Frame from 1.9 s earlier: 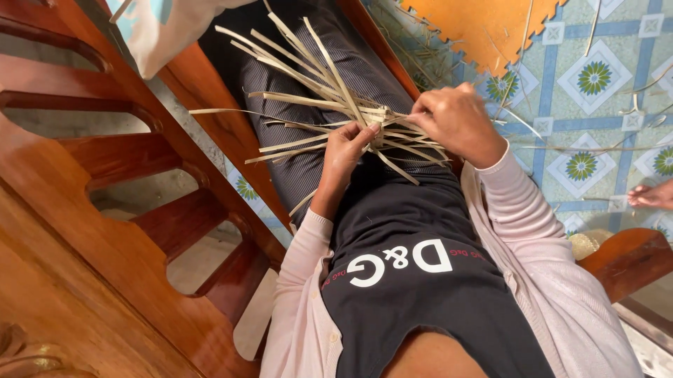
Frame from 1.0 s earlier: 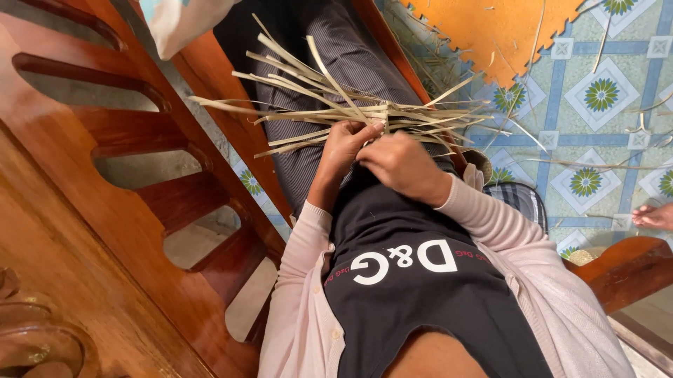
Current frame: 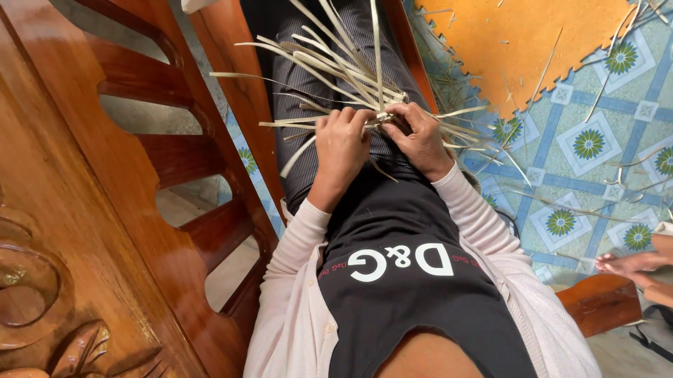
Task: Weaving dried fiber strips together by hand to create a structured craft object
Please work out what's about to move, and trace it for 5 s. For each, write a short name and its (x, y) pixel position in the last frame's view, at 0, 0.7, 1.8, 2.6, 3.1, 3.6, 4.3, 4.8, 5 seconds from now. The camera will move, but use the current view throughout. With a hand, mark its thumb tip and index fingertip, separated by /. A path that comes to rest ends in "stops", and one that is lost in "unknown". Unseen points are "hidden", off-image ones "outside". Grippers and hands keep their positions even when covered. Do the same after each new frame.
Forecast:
left hand: (365, 134)/(373, 116) (387, 123)/(377, 124) (387, 121)/(384, 117) (393, 124)/(386, 117) (387, 124)/(388, 120) (387, 121)/(381, 131) (385, 124)/(389, 120) (384, 120)/(385, 125) (385, 122)/(382, 127)
right hand: (379, 123)/(383, 106) (383, 125)/(383, 115) (382, 128)/(385, 108) (383, 117)/(384, 109) (386, 102)/(394, 103) (385, 100)/(390, 100) (377, 109)/(381, 103) (391, 100)/(400, 99) (391, 129)/(400, 120)

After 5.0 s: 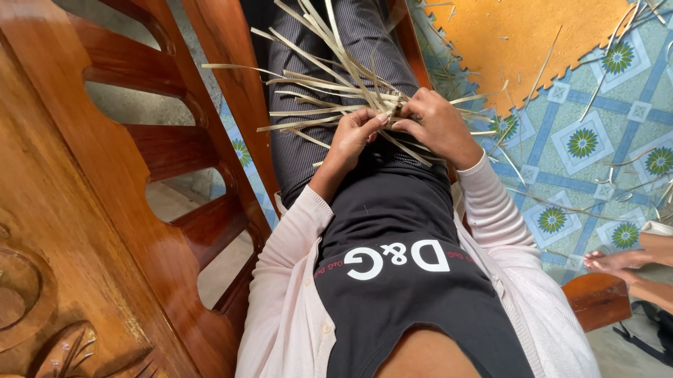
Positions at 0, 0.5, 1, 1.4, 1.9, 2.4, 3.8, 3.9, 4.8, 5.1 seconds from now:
left hand: (387, 117)/(384, 122) (380, 114)/(378, 119) (382, 118)/(379, 122) (383, 116)/(377, 120) (386, 115)/(383, 114) (387, 119)/(382, 113) (392, 117)/(389, 120) (390, 119)/(387, 121) (385, 113)/(388, 107) (386, 113)/(389, 107)
right hand: (393, 125)/(403, 115) (398, 135)/(401, 135) (376, 98)/(369, 101) (371, 102)/(360, 100) (404, 139)/(412, 128) (383, 113)/(377, 109) (391, 113)/(384, 107) (389, 115)/(386, 110) (375, 91)/(380, 87) (376, 85)/(382, 83)

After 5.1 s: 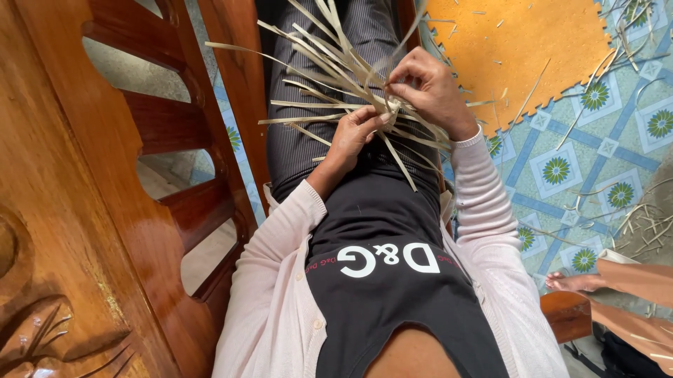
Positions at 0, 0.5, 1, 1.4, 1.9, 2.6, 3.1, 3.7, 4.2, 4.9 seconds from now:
left hand: (388, 116)/(392, 110) (383, 112)/(383, 116) (377, 108)/(377, 111) (366, 108)/(368, 111) (371, 111)/(374, 111) (390, 111)/(389, 119) (394, 117)/(395, 108) (396, 120)/(396, 109) (390, 119)/(391, 113) (393, 119)/(395, 115)
right hand: (384, 86)/(391, 85) (388, 115)/(397, 112) (396, 142)/(389, 130) (381, 180)/(371, 168) (416, 199)/(394, 168) (392, 122)/(396, 115) (403, 116)/(404, 103) (393, 108)/(399, 102) (393, 114)/(393, 115) (402, 121)/(399, 122)

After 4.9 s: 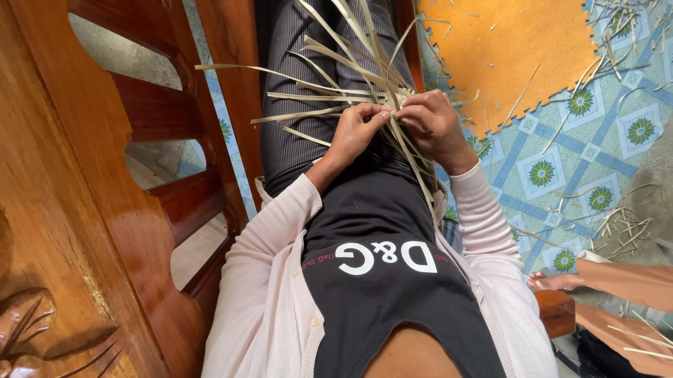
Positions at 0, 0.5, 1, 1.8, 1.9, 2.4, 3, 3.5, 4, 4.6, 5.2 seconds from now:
left hand: (391, 113)/(392, 109) (392, 113)/(394, 108) (392, 112)/(392, 107) (390, 110)/(388, 107) (392, 111)/(390, 110) (400, 112)/(396, 113) (390, 109)/(386, 118) (388, 113)/(384, 118) (386, 107)/(370, 112) (396, 113)/(387, 121) (396, 111)/(391, 121)
right hand: (400, 115)/(397, 115) (395, 113)/(396, 114) (393, 99)/(395, 95) (399, 123)/(391, 120) (404, 116)/(397, 113) (393, 114)/(396, 94) (393, 117)/(407, 99) (397, 115)/(396, 102) (400, 117)/(393, 104) (409, 113)/(410, 102) (402, 122)/(403, 121)

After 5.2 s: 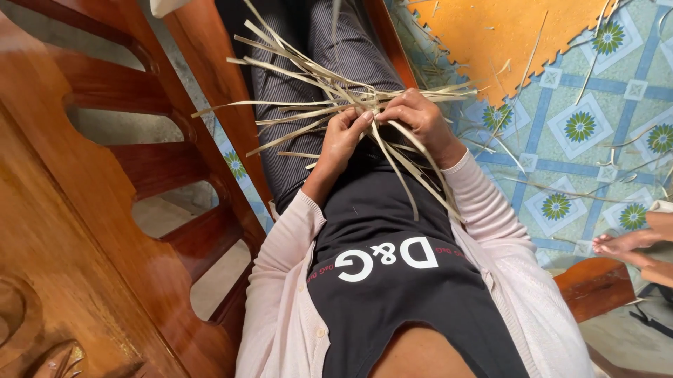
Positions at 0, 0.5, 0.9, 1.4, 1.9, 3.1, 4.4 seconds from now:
left hand: (374, 111)/(373, 122) (373, 116)/(377, 112) (377, 109)/(374, 117) (372, 107)/(372, 119) (374, 116)/(379, 117) (371, 114)/(373, 107) (372, 112)/(375, 109)
right hand: (377, 122)/(379, 120) (375, 93)/(371, 95) (385, 96)/(389, 95) (378, 111)/(376, 109) (378, 110)/(374, 109) (382, 119)/(367, 105) (377, 127)/(375, 128)

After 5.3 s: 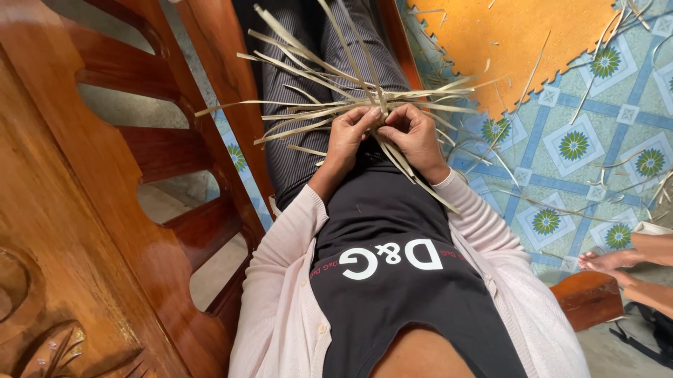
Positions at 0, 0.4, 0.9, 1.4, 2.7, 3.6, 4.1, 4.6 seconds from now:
right hand: (376, 127)/(385, 119) (377, 126)/(387, 106) (378, 124)/(384, 105) (383, 126)/(374, 109) (393, 121)/(386, 114) (390, 131)/(387, 125) (386, 115)/(387, 117) (384, 100)/(383, 99)

